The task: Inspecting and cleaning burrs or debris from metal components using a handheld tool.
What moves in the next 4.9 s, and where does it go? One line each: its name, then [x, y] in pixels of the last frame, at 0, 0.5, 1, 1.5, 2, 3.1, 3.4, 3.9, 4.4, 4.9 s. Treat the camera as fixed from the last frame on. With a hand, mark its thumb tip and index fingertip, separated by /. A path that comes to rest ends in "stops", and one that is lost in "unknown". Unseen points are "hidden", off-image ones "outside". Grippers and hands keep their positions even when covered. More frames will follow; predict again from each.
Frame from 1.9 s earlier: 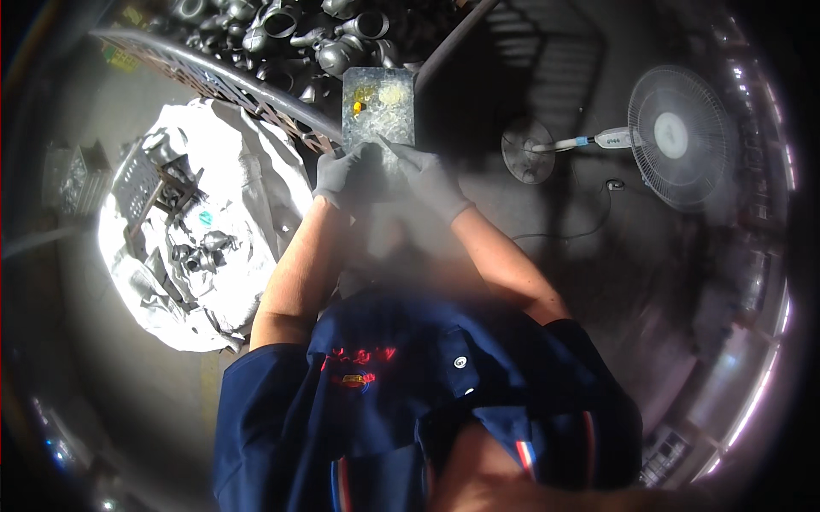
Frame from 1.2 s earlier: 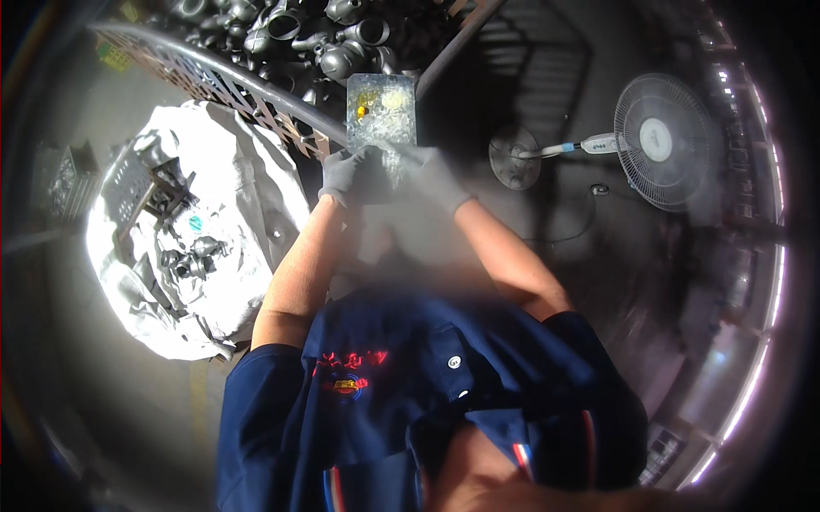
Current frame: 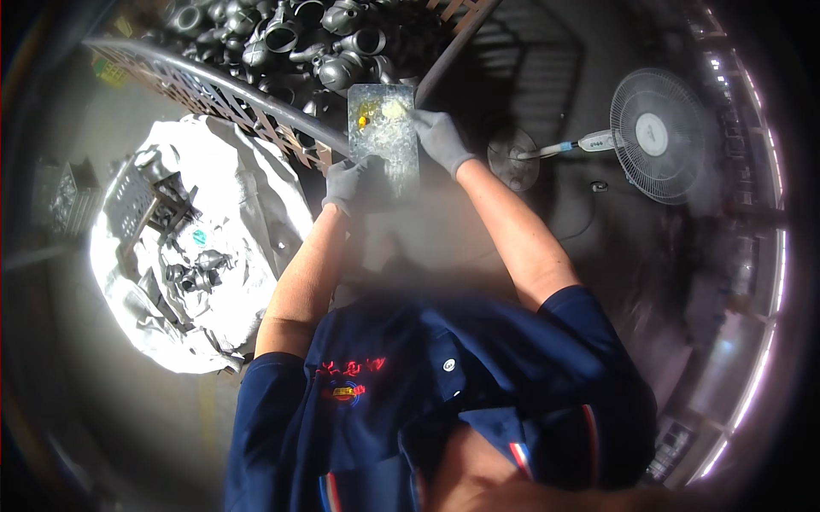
thin metal scraper tool: [407, 114] [399, 126] [448, 97] [421, 149] [385, 142] [383, 130] [386, 130] [390, 117] [382, 112] [384, 112]
right hand: [405, 129]/[400, 118] [399, 132]/[391, 122] [448, 114]/[447, 104] [430, 169]/[429, 155] [395, 155]/[387, 142] [389, 131]/[380, 120] [388, 132]/[380, 121] [399, 131]/[392, 121] [395, 121]/[384, 111] [399, 123]/[388, 113]

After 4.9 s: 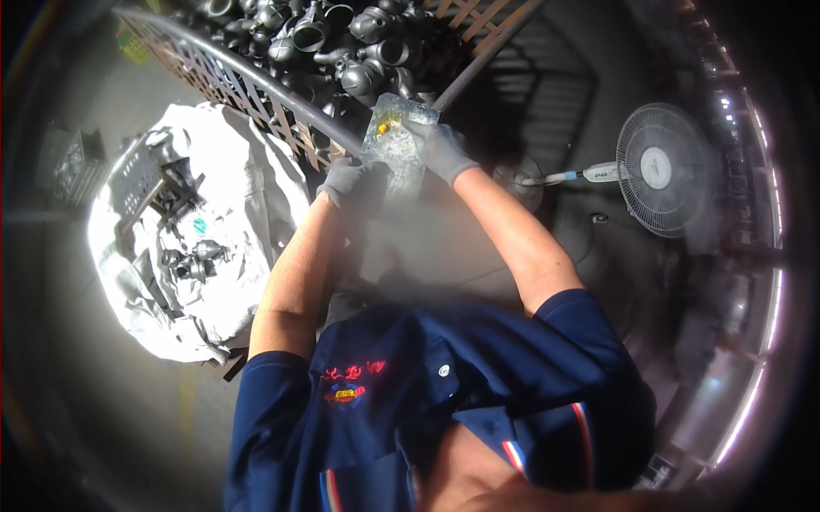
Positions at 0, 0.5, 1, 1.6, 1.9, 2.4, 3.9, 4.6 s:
rectangular metal plate with yellow paste: [395, 145] [394, 144] [394, 145] [393, 145] [394, 146] [394, 145] [427, 152] [404, 148]
thin metal scraper tool: [401, 122] [405, 117] [404, 117] [407, 115] [407, 123] [409, 121] [478, 142] [443, 155]
left hand: [382, 165]/[376, 171] [379, 168]/[374, 174] [380, 168]/[374, 175] [376, 166]/[372, 173] [373, 166]/[368, 171] [376, 165]/[370, 168] [398, 187]/[398, 175] [393, 176]/[394, 175]
right hand: [414, 134]/[404, 123] [418, 133]/[407, 125] [416, 134]/[406, 126] [416, 130]/[408, 122] [416, 131]/[409, 125] [411, 137]/[405, 131] [470, 163]/[463, 149] [453, 185]/[452, 161]

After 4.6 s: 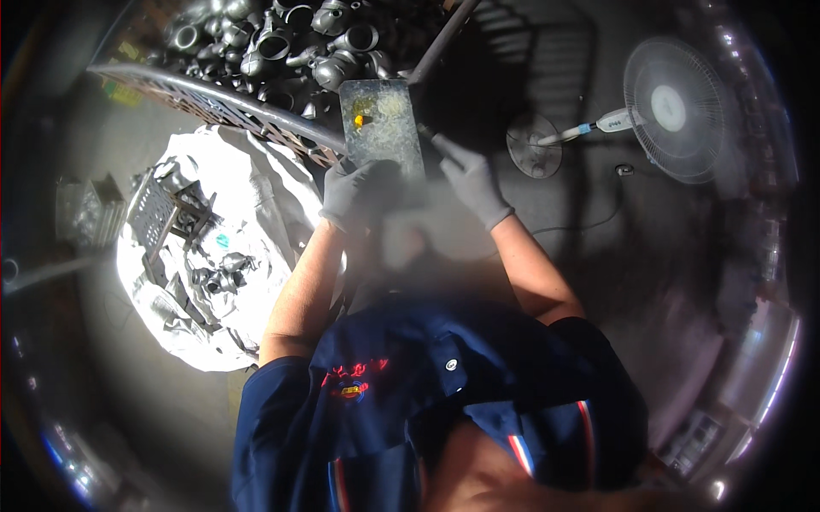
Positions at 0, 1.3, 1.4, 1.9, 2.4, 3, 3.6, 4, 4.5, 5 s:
rectangular metal plate with yellow paste: [382, 133] [384, 127] [381, 130] [370, 126] [381, 139] [381, 138] [380, 137] [380, 136] [379, 136] [326, 178]
thin metal scraper tool: [425, 132] [406, 175] [433, 144] [383, 150] [394, 151] [393, 142] [397, 121] [393, 130] [394, 122] [400, 118]
left hand: [376, 164]/[379, 162] [377, 157]/[384, 160] [371, 155]/[381, 156] [377, 161]/[375, 152] [384, 176]/[385, 168] [384, 170]/[385, 167] [388, 164]/[389, 160] [387, 164]/[389, 160] [385, 165]/[386, 163] [323, 198]/[331, 197]
right hand: [443, 160]/[436, 136] [426, 181]/[422, 164] [438, 168]/[433, 153] [399, 172]/[390, 158] [407, 163]/[399, 151] [406, 155]/[401, 144] [401, 143]/[397, 133] [399, 138]/[396, 132] [409, 136]/[405, 127] [426, 145]/[417, 134]

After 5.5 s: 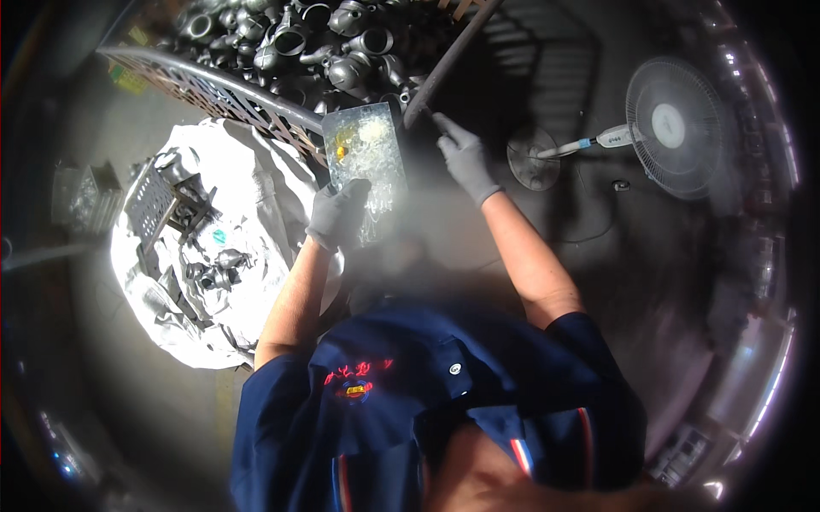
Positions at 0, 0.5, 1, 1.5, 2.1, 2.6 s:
rectangular metal plate with yellow paste: [366, 164] [382, 144] [378, 101] [371, 101] [367, 131] [367, 131]
thin metal scraper tool: [430, 114] [427, 149] [403, 91] [389, 91] [399, 113] [399, 113]
left hand: [356, 179]/[362, 184] [368, 167]/[365, 171] [345, 115]/[340, 104] [346, 129]/[342, 113] [357, 207]/[369, 218] [325, 314]/[335, 319]
right hand: [442, 140]/[433, 119] [441, 165]/[432, 154] [410, 109]/[401, 88] [394, 103]/[386, 80] [421, 221]/[411, 216] [363, 236]/[346, 231]

